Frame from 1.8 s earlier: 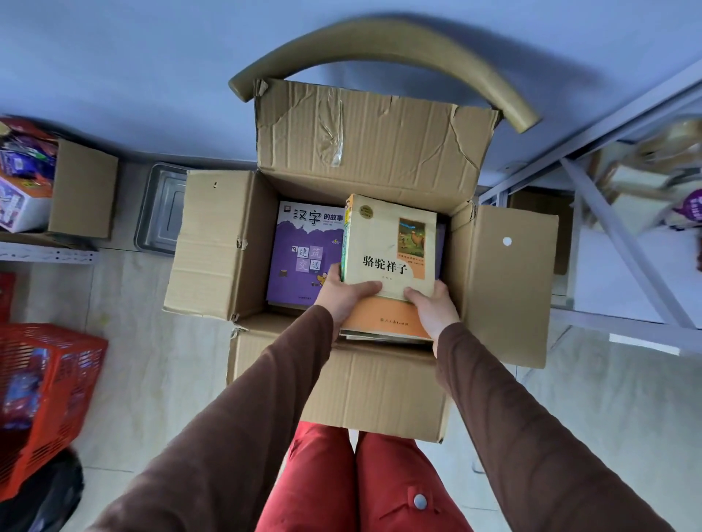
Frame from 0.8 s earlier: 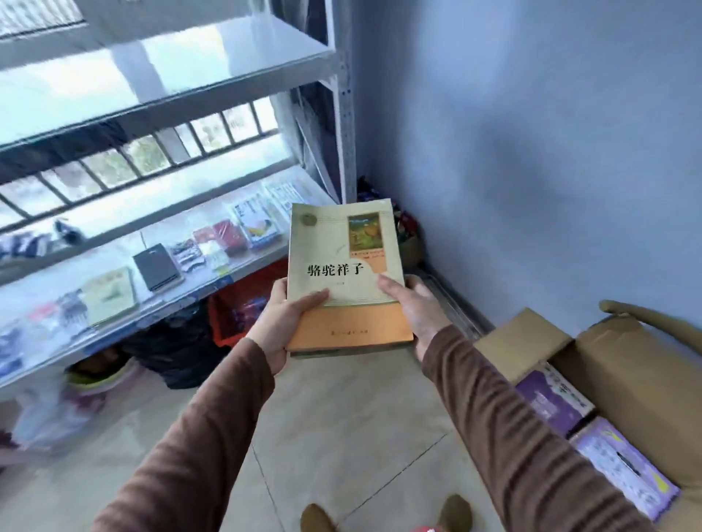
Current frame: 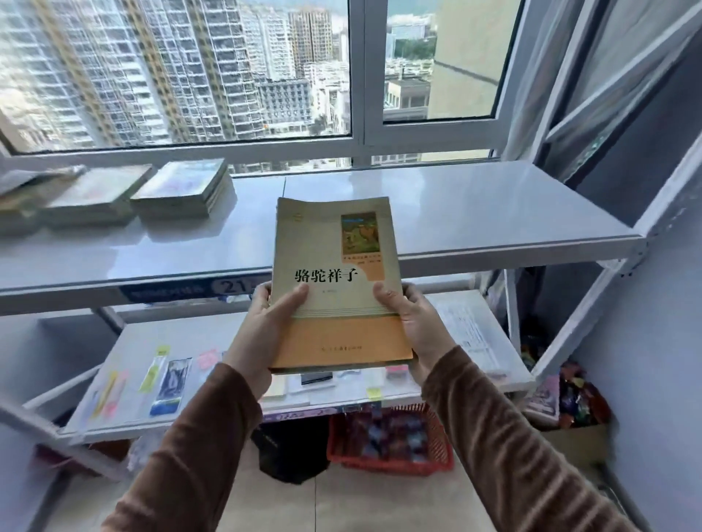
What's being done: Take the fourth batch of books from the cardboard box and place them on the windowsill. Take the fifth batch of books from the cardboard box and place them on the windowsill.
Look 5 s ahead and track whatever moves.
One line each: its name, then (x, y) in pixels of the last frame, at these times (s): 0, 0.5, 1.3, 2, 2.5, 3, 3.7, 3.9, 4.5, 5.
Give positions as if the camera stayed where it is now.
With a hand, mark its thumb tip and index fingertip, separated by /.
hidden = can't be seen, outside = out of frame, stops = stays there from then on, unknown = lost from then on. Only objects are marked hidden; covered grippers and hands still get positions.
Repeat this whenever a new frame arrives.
book stack with cream and orange cover: (338, 283) (257, 201) (265, 172) (272, 171) (266, 175) (266, 177) (265, 185) stops
left hand: (307, 288)/(299, 285) (229, 209)/(227, 207) (245, 206)/(228, 177) (248, 186)/(254, 192) (237, 195)/(230, 186) (240, 192)/(227, 181) (304, 271)/(314, 255) (360, 358)/(375, 340) outside outside
right hand: (374, 286)/(377, 289) (284, 206)/(294, 211) (288, 203)/(299, 182) (291, 184)/(288, 184) (279, 177)/(279, 181) (289, 181)/(307, 183) (362, 293)/(376, 276) (433, 404)/(452, 382) outside outside

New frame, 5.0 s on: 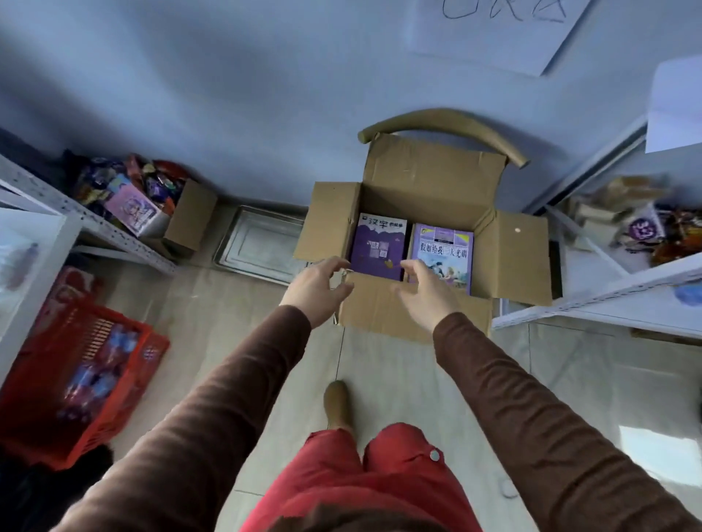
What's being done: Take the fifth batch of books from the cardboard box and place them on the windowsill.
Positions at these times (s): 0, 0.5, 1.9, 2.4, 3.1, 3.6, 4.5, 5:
book stack with purple and white cover: (378, 247) (378, 247) (384, 249) (403, 240) (201, 242) outside hidden hidden
left hand: (350, 284)/(348, 266) (387, 249)/(376, 237) (378, 255)/(358, 243) (397, 235)/(385, 243) (190, 252)/(195, 248) outside unknown
right hand: (393, 284)/(400, 265) (408, 247)/(408, 246) (383, 244)/(393, 251) (407, 238)/(407, 240) (213, 246)/(215, 231) outside unknown

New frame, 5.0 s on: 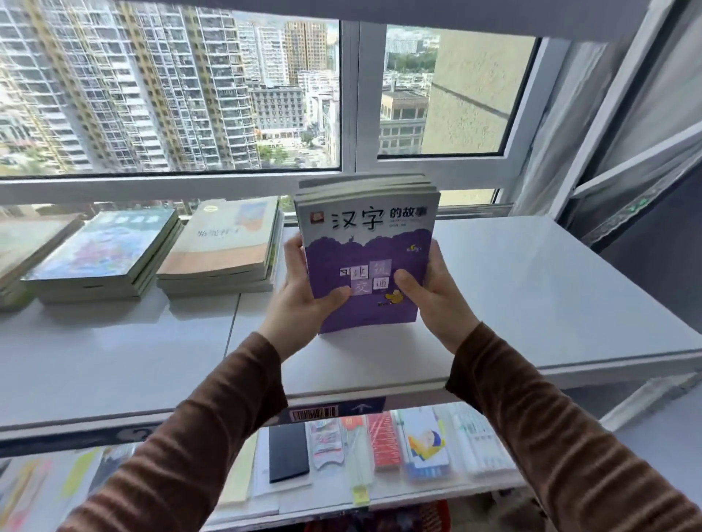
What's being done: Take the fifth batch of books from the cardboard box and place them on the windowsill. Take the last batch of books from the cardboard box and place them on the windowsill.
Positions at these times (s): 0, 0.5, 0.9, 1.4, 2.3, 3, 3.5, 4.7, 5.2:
book stack with purple and white cover: (367, 258) (363, 261) (359, 225) (333, 237) stops
left hand: (348, 289)/(318, 243) (342, 305)/(321, 254) (335, 270)/(331, 243) (308, 253)/(310, 242) (335, 270)/(318, 238) outside unknown
right hand: (397, 270)/(401, 240) (390, 297)/(389, 263) (385, 257)/(380, 245) (347, 239)/(347, 240) (396, 272)/(404, 258) outside unknown

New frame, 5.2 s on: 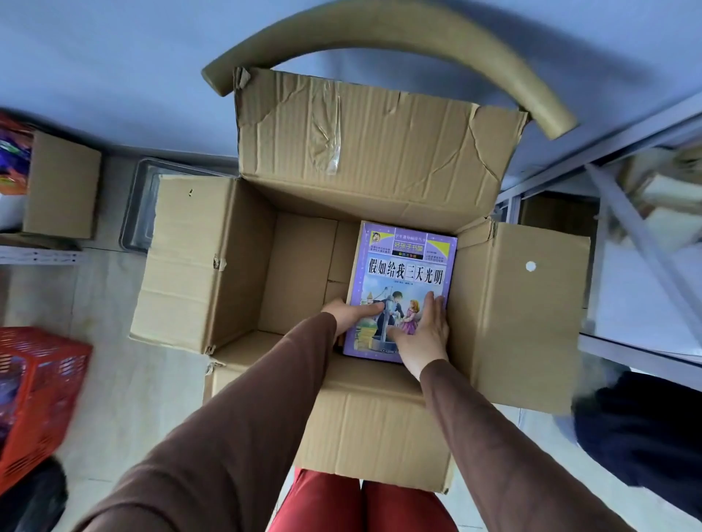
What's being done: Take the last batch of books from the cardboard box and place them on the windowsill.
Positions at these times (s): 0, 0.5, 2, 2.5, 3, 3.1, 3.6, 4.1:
right hand: (390, 325)/(432, 292) (401, 311)/(435, 286) unknown

